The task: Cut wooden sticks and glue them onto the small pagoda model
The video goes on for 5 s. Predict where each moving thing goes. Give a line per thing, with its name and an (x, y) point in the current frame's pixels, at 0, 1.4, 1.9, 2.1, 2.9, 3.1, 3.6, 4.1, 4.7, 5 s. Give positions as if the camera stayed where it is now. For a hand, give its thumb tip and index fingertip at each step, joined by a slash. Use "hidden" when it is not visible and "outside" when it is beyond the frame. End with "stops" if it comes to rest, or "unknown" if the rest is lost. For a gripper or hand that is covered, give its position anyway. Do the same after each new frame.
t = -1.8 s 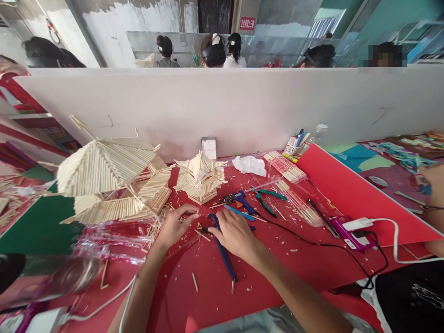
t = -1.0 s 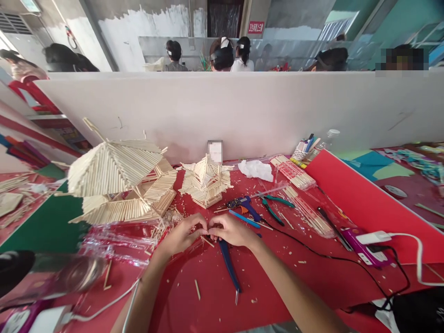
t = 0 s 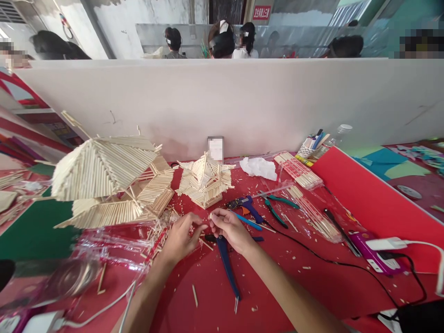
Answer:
blue hot glue gun: (246, 203) (246, 203) (246, 203) (246, 203) (246, 203) (246, 203) (244, 203) (257, 198) (255, 198) (234, 194)
tiny cut wooden stick piece: (209, 220) (210, 220) (208, 221) (208, 221) (208, 224) (202, 218) (194, 208) (196, 204) stops
left hand: (203, 225)/(202, 225) (203, 225)/(211, 221) (198, 226)/(204, 226) (195, 222)/(199, 227) (204, 228)/(211, 224) (198, 221)/(201, 218) (193, 211)/(194, 206) (196, 206)/(196, 203) stops
right hand: (209, 216)/(210, 221) (208, 222)/(208, 225) (208, 221)/(210, 226) (209, 220)/(209, 225) (207, 221)/(210, 226) (232, 208)/(236, 211) (246, 211)/(255, 213) (261, 209)/(257, 211) (247, 208)/(247, 209) (227, 201)/(240, 207)

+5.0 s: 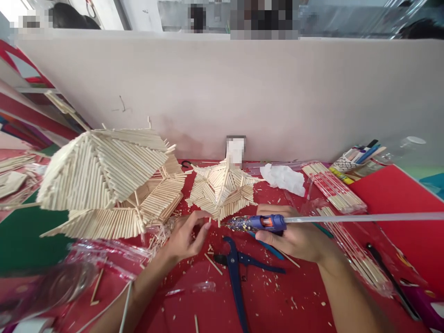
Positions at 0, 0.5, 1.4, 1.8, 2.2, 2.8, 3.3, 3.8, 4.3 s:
blue hot glue gun: (264, 224) (257, 217) (258, 221) (257, 218) stops
tiny cut wooden stick piece: (210, 220) (212, 223) (213, 224) (214, 224) (215, 225) stops
right hand: (251, 229)/(267, 238) (247, 224)/(257, 234) (251, 229)/(256, 230) (249, 226)/(256, 233) (252, 229)/(254, 229) (250, 227)/(266, 238) (252, 228)/(256, 227) (251, 229)/(256, 229) (251, 226)/(256, 232)

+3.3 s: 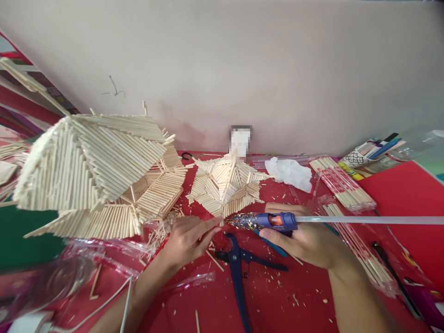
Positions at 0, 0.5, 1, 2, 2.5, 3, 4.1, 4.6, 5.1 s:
blue hot glue gun: (271, 222) (271, 223) (270, 221) (293, 228) (283, 223) (270, 216) (268, 208) (271, 210) (275, 210)
short wooden stick: (215, 261) (215, 261) (215, 261) (215, 261) (215, 261) (215, 261) (218, 242) (212, 254) (204, 237)
left hand: (216, 227)/(221, 220) (215, 227)/(219, 221) (216, 227)/(219, 222) (195, 219)/(200, 221) (199, 221)/(203, 223) (205, 250)/(210, 252) (212, 252)/(209, 255) (216, 260)/(208, 265) (206, 248)/(209, 221)
right hand: (259, 229)/(261, 226) (258, 230)/(262, 228) (258, 227)/(262, 232) (287, 242)/(283, 236) (287, 239)/(304, 245) (280, 236)/(283, 234) (276, 226)/(276, 219) (275, 227)/(279, 225) (226, 287)/(241, 256)

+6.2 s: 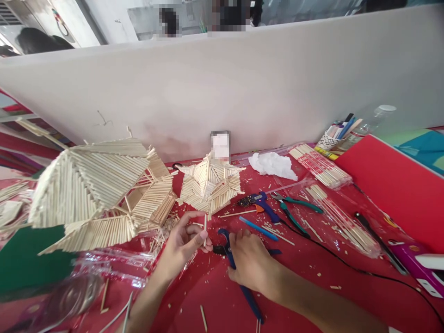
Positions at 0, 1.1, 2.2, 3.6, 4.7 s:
short wooden stick: (205, 229) (200, 231) (193, 221) (206, 231) (206, 231)
left hand: (209, 230)/(206, 217) (197, 224)/(188, 222) (194, 220)/(194, 220) (208, 224)/(202, 219) (209, 223)/(203, 218)
right hand: (230, 265)/(236, 243) (230, 265)/(236, 243) (231, 265)/(236, 245) (231, 264)/(235, 245) (237, 253)/(242, 235)

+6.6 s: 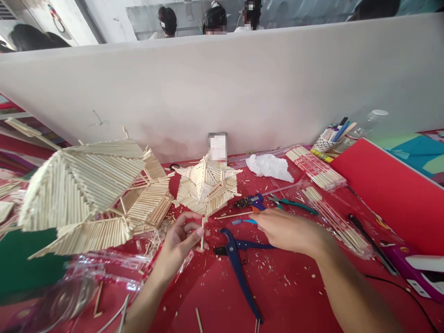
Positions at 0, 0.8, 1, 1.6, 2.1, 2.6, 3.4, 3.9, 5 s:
light blue pen: (250, 221) (229, 207) (224, 209) (224, 210) (225, 211) (224, 211) (250, 229) (253, 246) (252, 253)
short wooden stick: (203, 234) (203, 234) (202, 234) (203, 234) (202, 234) (202, 234) (203, 247) (221, 250) (212, 248)
left hand: (205, 226)/(200, 221) (207, 226)/(201, 221) (206, 227)/(201, 221) (205, 228)/(200, 221) (205, 227)/(201, 221) (206, 227)/(201, 221) (211, 246)/(207, 242) (228, 255)/(227, 250) (217, 249)/(215, 243)
right hand: (266, 226)/(251, 227) (216, 218)/(212, 218) (214, 220)/(210, 219) (214, 219)/(210, 220) (214, 220)/(212, 221) (214, 220)/(211, 221) (242, 223)/(235, 224) (238, 243)/(236, 242) (246, 246)/(237, 243)

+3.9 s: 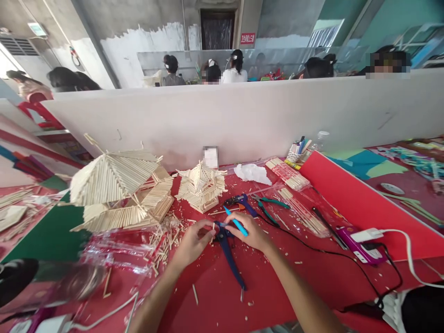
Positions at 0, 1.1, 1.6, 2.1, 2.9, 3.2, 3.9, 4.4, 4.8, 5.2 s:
dark blue cutter: (225, 244) (225, 244) (225, 244) (225, 244) (225, 244) (225, 244) (225, 232) (220, 233) stops
short wooden stick: (213, 229) (206, 230) (209, 232) (210, 233) (203, 230) stops
left hand: (218, 231)/(218, 231) (210, 227)/(209, 228) (213, 231)/(211, 231) (214, 232)/(212, 233) (207, 229)/(204, 219) (206, 230)/(203, 217) (205, 232)/(205, 217) stops
right hand: (227, 226)/(225, 226) (231, 224)/(226, 226) (227, 225)/(227, 227) (226, 222)/(227, 229) (240, 232)/(227, 218) (221, 268)/(223, 230) (225, 238)/(219, 231) (221, 239)/(216, 235) stops

